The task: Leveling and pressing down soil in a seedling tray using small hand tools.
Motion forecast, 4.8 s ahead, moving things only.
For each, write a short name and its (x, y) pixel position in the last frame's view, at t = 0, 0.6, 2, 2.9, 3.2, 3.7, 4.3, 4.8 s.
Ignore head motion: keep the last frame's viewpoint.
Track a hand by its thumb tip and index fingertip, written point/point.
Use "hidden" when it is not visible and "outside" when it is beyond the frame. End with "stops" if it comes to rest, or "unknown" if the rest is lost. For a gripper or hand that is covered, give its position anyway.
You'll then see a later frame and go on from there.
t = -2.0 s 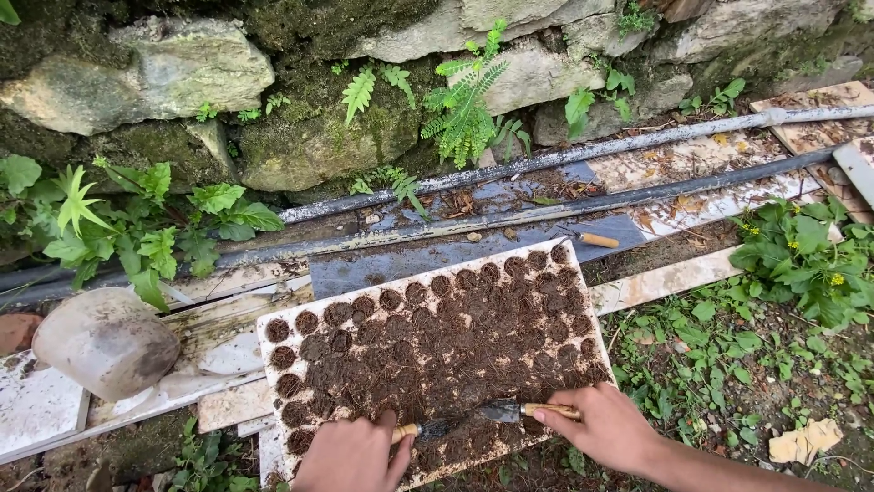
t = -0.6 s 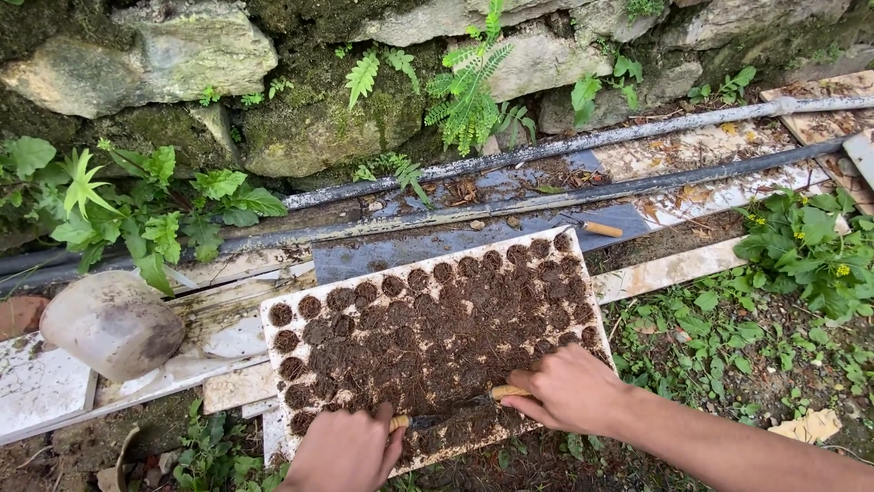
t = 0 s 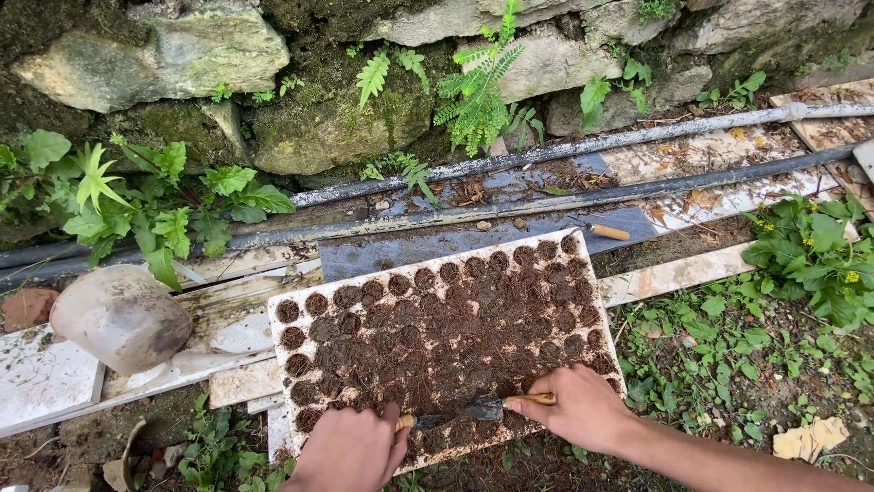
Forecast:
wide-bladed mini trowel with wooden handle: (414, 422) (410, 427) (436, 404) stops
narrow-bladed mini trowel with wooden handle: (509, 402) (506, 404) (535, 409) (539, 412) (536, 410) stops
left hand: (411, 434)/(369, 462) (405, 442)/(360, 474) (429, 414)/(402, 427) (427, 411)/(399, 435) stops
right hand: (515, 410)/(523, 417) (514, 412)/(520, 409) (547, 424)/(553, 407) (545, 419)/(546, 431) (543, 417)/(544, 420) (540, 413)/(543, 416) (542, 415)/(544, 425) (541, 414)/(556, 425)

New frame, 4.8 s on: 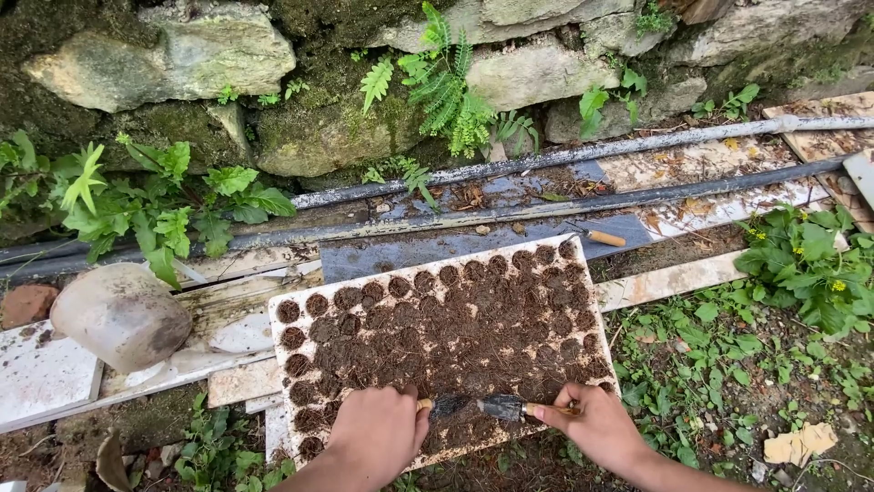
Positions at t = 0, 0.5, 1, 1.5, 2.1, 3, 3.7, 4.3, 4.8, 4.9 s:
wide-bladed mini trowel with wooden handle: (432, 405) (435, 402) (445, 405) (448, 405) (446, 409) (397, 433) (416, 440) stops
narrow-bladed mini trowel with wooden handle: (529, 409) (528, 407) (526, 408) (524, 408) (526, 408) (533, 425) (522, 427) (505, 410) stops
left hand: (427, 411)/(398, 438) (429, 411)/(400, 435) (440, 407)/(412, 446) (435, 422)/(412, 443) (439, 422)/(417, 452) (390, 444)/(373, 468) (408, 455)/(403, 478) (410, 455)/(411, 477) stops
right hand: (536, 416)/(550, 427) (535, 411)/(544, 424) (533, 412)/(544, 425) (533, 413)/(543, 424) (534, 414)/(545, 424) (548, 428)/(553, 439) (539, 428)/(542, 441) (519, 427)/(529, 423) (523, 425)/(526, 404) (526, 425)/(526, 406)

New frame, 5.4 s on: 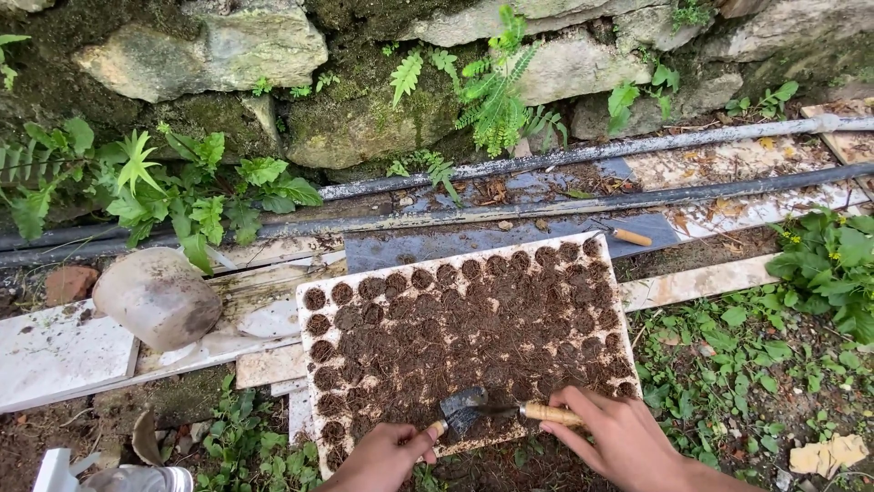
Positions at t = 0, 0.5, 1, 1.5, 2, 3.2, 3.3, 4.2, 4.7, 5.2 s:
wide-bladed mini trowel with wooden handle: (441, 426) (439, 426) (442, 424) (455, 406) (459, 406) (421, 410) (415, 414) (390, 411) (382, 384) (379, 390)
narrow-bladed mini trowel with wooden handle: (527, 410) (528, 415) (531, 423) (532, 413) (538, 410) (551, 383) (550, 384) (516, 387) (488, 351) (479, 349)
left hand: (434, 438)/(434, 464) (431, 435)/(434, 461) (434, 436)/(434, 460) (449, 418)/(446, 446) (457, 417)/(452, 444) (417, 428)/(402, 445) (411, 431)/(396, 448) (381, 426)/(374, 446) (376, 397)/(373, 425) (371, 403)/(366, 427)
right hand: (551, 425)/(554, 411) (554, 433)/(554, 420) (555, 447)/(553, 427) (553, 442)/(560, 433) (560, 443)/(566, 431) (569, 398)/(566, 390) (566, 397)/(566, 387) (535, 400)/(534, 400) (500, 361)/(506, 357) (493, 357)/(496, 348)

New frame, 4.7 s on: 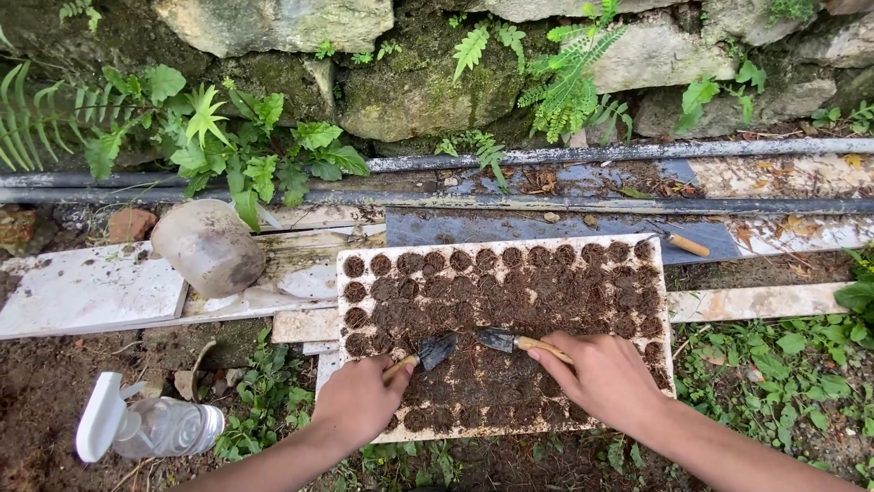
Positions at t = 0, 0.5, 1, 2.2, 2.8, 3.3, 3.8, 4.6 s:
wide-bladed mini trowel with wooden handle: (414, 361) (410, 366) (410, 356) (407, 342) (412, 323) (414, 318) (412, 322) (416, 325)
narrow-bladed mini trowel with wooden handle: (523, 343) (514, 339) (508, 341) (512, 325) (514, 318) (512, 316) (512, 318) (519, 331)
left hand: (407, 372)/(400, 398) (401, 377)/(393, 400) (404, 361)/(389, 387) (401, 352)/(383, 375) (408, 334)/(386, 360) (414, 326)/(386, 354) (411, 330)/(379, 359) (410, 337)/(386, 357)
right hand: (536, 355)/(541, 352) (529, 350)/(531, 342) (525, 347)/(528, 344) (527, 333)/(534, 325) (523, 324)/(533, 318) (519, 321)/(530, 317) (524, 325)/(531, 318) (534, 338)/(537, 334)

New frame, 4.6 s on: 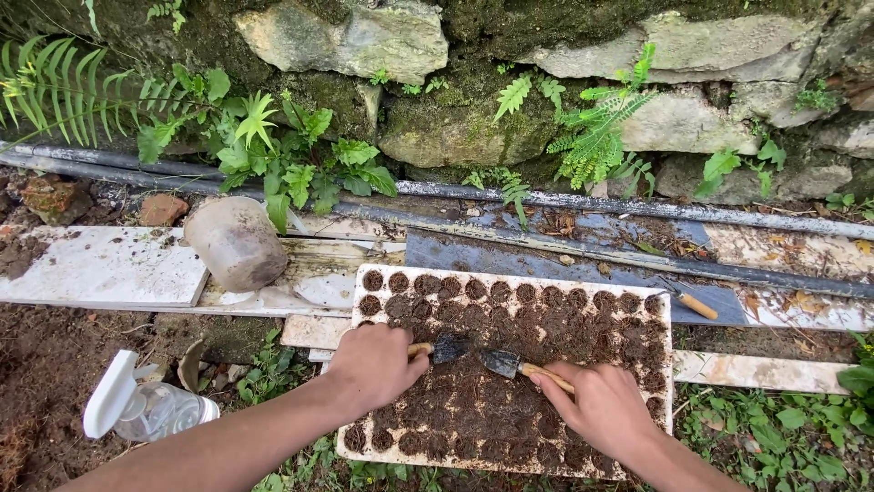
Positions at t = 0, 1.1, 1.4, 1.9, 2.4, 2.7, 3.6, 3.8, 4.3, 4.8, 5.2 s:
wide-bladed mini trowel with wooden handle: (430, 348) (436, 354) (440, 354) (441, 348) (440, 345) (439, 346) (437, 345) (431, 345) (431, 347) (447, 347) (455, 346)
narrow-bladed mini trowel with wooden handle: (527, 369) (519, 377) (517, 385) (512, 379) (511, 374) (512, 382) (542, 372) (531, 374) (559, 374) (556, 361) (556, 361)
left hand: (423, 359)/(397, 376) (429, 361)/(401, 372) (432, 361)/(403, 371) (432, 356)/(398, 374) (434, 352)/(403, 361) (435, 353)/(399, 368) (425, 355)/(401, 369) (420, 354)/(402, 375) (424, 357)/(398, 373) (438, 359)/(414, 375) (447, 356)/(420, 375)
right hand: (542, 377)/(543, 374) (542, 397)/(532, 375) (541, 405)/(529, 382) (540, 399)/(524, 375) (530, 395)/(522, 372) (535, 400)/(527, 377) (552, 378)/(558, 375) (541, 378)/(546, 378) (572, 382)/(574, 379) (567, 368)/(570, 366) (567, 366)/(571, 365)

